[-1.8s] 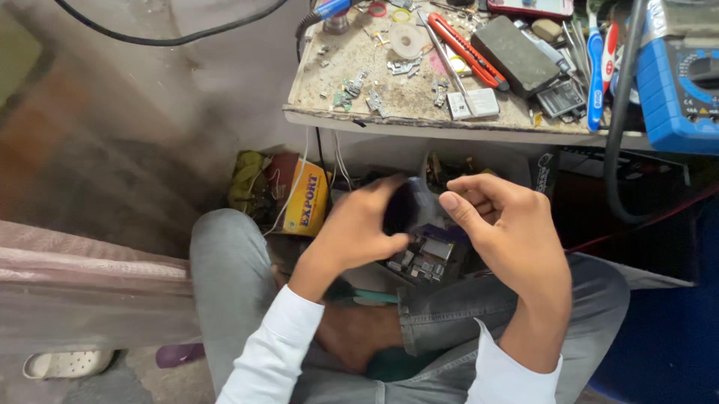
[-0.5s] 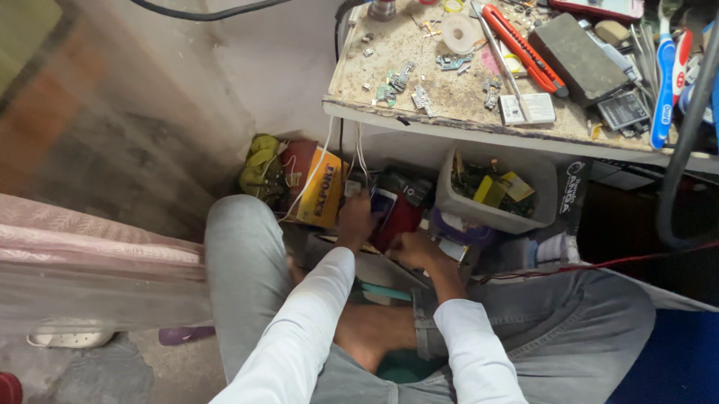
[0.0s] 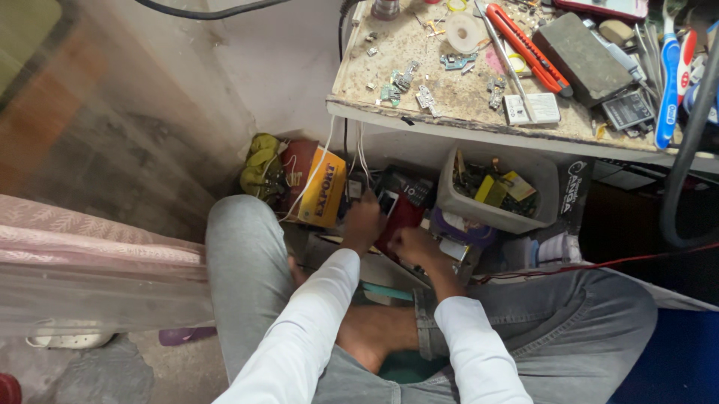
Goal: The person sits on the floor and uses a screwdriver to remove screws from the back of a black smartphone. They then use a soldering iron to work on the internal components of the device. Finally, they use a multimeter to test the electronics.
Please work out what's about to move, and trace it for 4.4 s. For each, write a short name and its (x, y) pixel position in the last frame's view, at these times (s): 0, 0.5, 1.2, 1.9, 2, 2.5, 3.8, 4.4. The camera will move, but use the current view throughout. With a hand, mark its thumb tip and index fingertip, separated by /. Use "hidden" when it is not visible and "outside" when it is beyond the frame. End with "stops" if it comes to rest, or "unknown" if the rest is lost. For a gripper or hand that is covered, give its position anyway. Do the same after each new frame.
dark phone with pale edge: (385, 204) (384, 210) (381, 204) (382, 203) (383, 203) (383, 204) (388, 203) (369, 213)
left hand: (381, 216)/(370, 197) (379, 220)/(367, 189) (379, 218)/(370, 187) (377, 214)/(372, 194) (379, 214)/(375, 189) (378, 222)/(374, 186) (393, 229)/(381, 189) (352, 196)/(348, 193)
right hand: (391, 247)/(395, 244) (378, 226)/(381, 217) (386, 221)/(385, 204) (379, 214)/(380, 206) (380, 211)/(380, 206) (406, 192)/(425, 173) (413, 178)/(439, 166) (382, 220)/(370, 201)

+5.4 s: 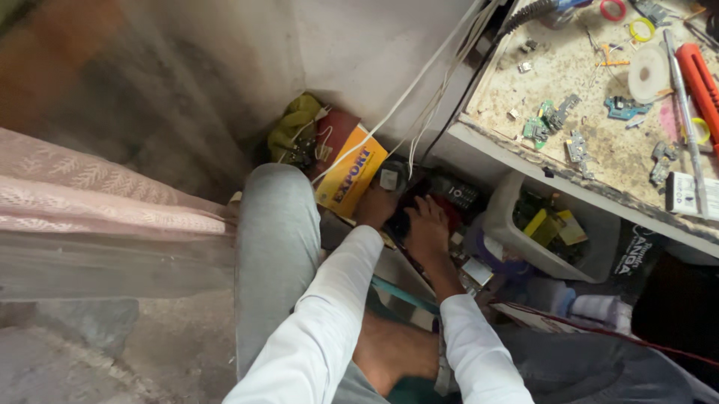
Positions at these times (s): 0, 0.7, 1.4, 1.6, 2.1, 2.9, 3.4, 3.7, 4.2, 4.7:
black smartphone with silver logo: hidden hidden hidden hidden hidden hidden hidden hidden (381, 174) (378, 214)
dark phone with pale edge: (400, 220) (430, 224) (428, 209) (431, 209) (428, 209) (445, 208) (470, 213) (477, 222) (476, 240) (476, 293)
yellow EXPORT cardboard flap: (351, 171) (340, 172) (343, 176) (342, 175) (346, 178) (351, 178) (350, 180) (366, 182) (374, 191) (432, 233)
left hand: (399, 189)/(377, 183) (372, 191)/(371, 191) (381, 192)/(362, 175) (382, 199)/(360, 182) (375, 199)/(367, 180) (365, 181)/(355, 171) (373, 199)/(371, 196) (387, 182)/(384, 172) (378, 174)/(372, 174) (381, 225)/(377, 212)
right hand: (410, 237)/(407, 209) (409, 232)/(404, 214) (409, 232)/(406, 215) (409, 233)/(405, 215) (410, 232)/(405, 216) (410, 233)/(405, 216) (410, 232)/(406, 216) (408, 233)/(405, 215) (408, 227)/(406, 210) (348, 247)/(347, 229)

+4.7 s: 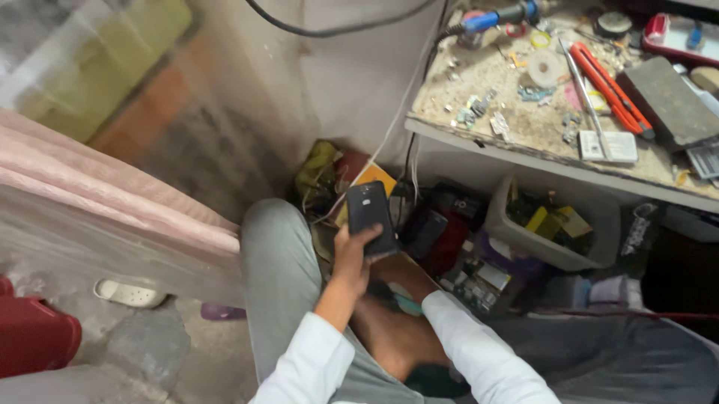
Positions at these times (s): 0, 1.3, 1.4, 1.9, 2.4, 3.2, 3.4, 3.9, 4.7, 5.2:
black smartphone with silver logo: (371, 220) (401, 244) (401, 248) (403, 245) (480, 199) (367, 92) (373, 96) (385, 94) (553, 81) (557, 70)
long thin metal pry tool: (584, 99) (584, 99) (584, 99) (612, 74) outside (654, 162) (620, 115) (612, 85) outside outside
left hand: (373, 228)/(371, 219) (361, 218)/(422, 214) (360, 219)/(424, 216) (359, 222)/(432, 214) (504, 226)/(508, 199) (383, 120)/(360, 89) (389, 123)/(362, 85) (404, 127)/(380, 94) (533, 123)/(555, 50) (567, 105)/outside
right hand: (361, 261)/(360, 246) (635, 136)/(648, 123) (599, 128)/(610, 102) (625, 89)/(615, 75) (691, 210)/(695, 200) (555, 145)/(558, 142) (532, 125)/(534, 119) (538, 92)/(540, 87) outside outside

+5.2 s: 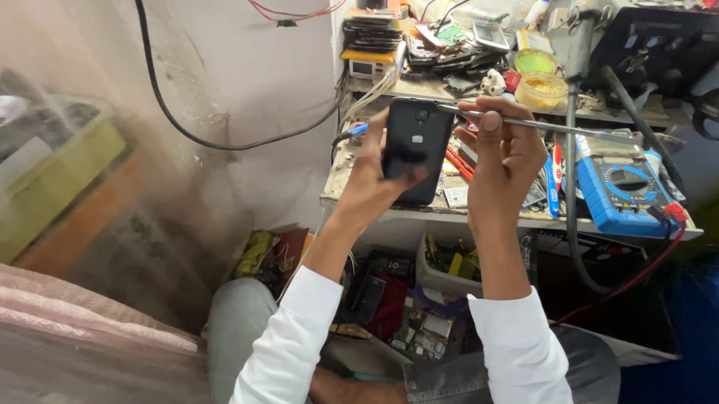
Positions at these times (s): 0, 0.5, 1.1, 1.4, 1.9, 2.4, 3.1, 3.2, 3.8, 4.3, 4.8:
black smartphone with silver logo: (415, 153) (426, 151) (417, 146) (417, 146) (419, 145) (420, 145) (429, 146) (431, 147) (436, 138) (442, 139) (456, 134)
long thin metal pry tool: (539, 125) (547, 124) (538, 120) (547, 124) (537, 128) (551, 124) (527, 68) (557, 78) (565, 113) (531, 60) (553, 57)
left hand: (427, 171)/(407, 111) (435, 144)/(436, 90) (438, 156)/(417, 105) (444, 154)/(417, 106) (451, 155)/(418, 106) (454, 153)/(420, 105) (456, 152)/(438, 108) (458, 152)/(440, 109) (468, 149)/(453, 101) (464, 154)/(458, 108) (477, 152)/(465, 100)
right hand: (490, 108)/(480, 101) (501, 111)/(490, 102) (498, 111)/(484, 114) (482, 115)/(490, 111) (478, 115)/(476, 111) (475, 112)/(476, 114) (469, 96)/(470, 97) (469, 102)/(473, 105) (471, 108)/(476, 111) (472, 101)/(477, 98) (489, 109)/(481, 103)

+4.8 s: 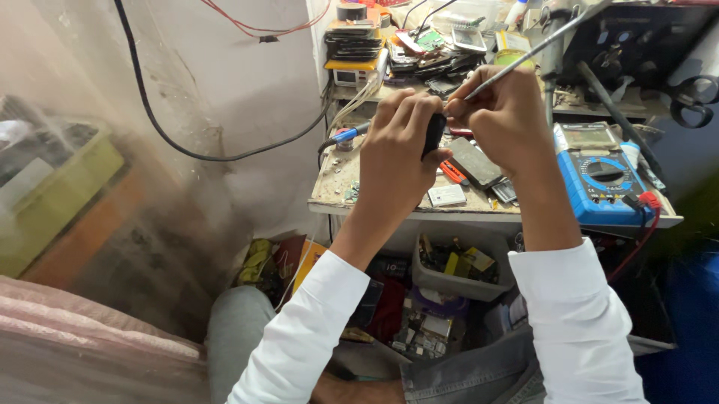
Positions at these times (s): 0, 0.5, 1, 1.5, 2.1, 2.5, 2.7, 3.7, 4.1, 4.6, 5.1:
black smartphone with silver logo: (433, 137) (428, 141) (404, 142) (395, 141) (388, 150) (383, 144) (382, 141) (377, 136) (370, 139) stops
long thin metal pry tool: (522, 58) (527, 124) (495, 92) (503, 109) (490, 131) (484, 138) (485, 145) (483, 157) (482, 156) (448, 191) (429, 215)
left hand: (455, 153)/(438, 103) (453, 156)/(438, 104) (439, 153)/(409, 99) (424, 144)/(397, 99) (396, 111)/(378, 92) (404, 121)/(381, 93) (401, 122)/(378, 96) (398, 129)/(367, 94) (389, 125)/(354, 94) (397, 136)/(360, 92) (395, 138)/(358, 94)
right hand: (467, 111)/(457, 106) (463, 115)/(461, 124) (430, 110)/(434, 116) (424, 113)/(428, 113) (416, 128)/(420, 133) (413, 134)/(415, 137) (412, 138)/(414, 138) (413, 151)/(416, 147) (409, 153)/(414, 154) (415, 171)/(405, 159) (409, 176)/(401, 167)

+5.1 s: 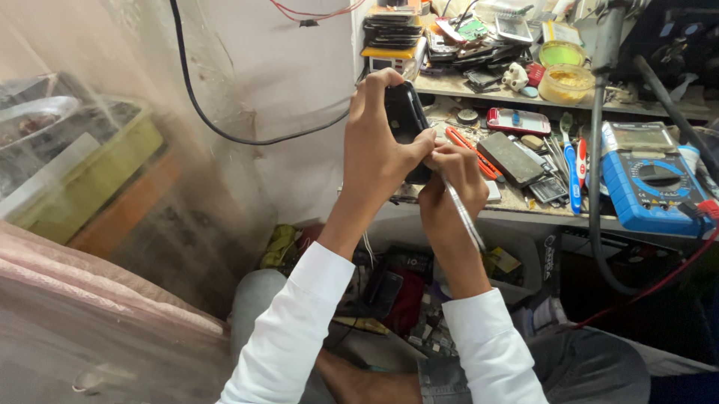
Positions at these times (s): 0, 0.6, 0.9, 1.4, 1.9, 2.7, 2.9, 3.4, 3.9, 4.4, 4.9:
black smartphone with silver logo: (406, 126) (407, 130) (403, 126) (400, 125) (399, 126) (393, 124) (387, 126) (383, 128) (382, 129) stops
long thin metal pry tool: (461, 209) (521, 157) (492, 177) (452, 208) (523, 167) (482, 182) (515, 158) (515, 168) (509, 186) (513, 178) (510, 179)
left hand: (431, 128)/(397, 81) (430, 131)/(394, 82) (427, 126)/(390, 79) (427, 141)/(378, 75) (426, 141)/(375, 75) (420, 139)/(367, 73) (418, 137)/(355, 78) (414, 137)/(350, 84) (411, 136)/(348, 84) (409, 137)/(345, 87) (405, 139)/(342, 89)
right hand: (442, 168)/(435, 158) (444, 159)/(447, 157) (446, 167)/(441, 157) (438, 176)/(431, 164) (450, 159)/(455, 160) (443, 174)/(437, 163) (442, 158)/(445, 157) (444, 159)/(450, 161) (436, 164)/(444, 166) stops

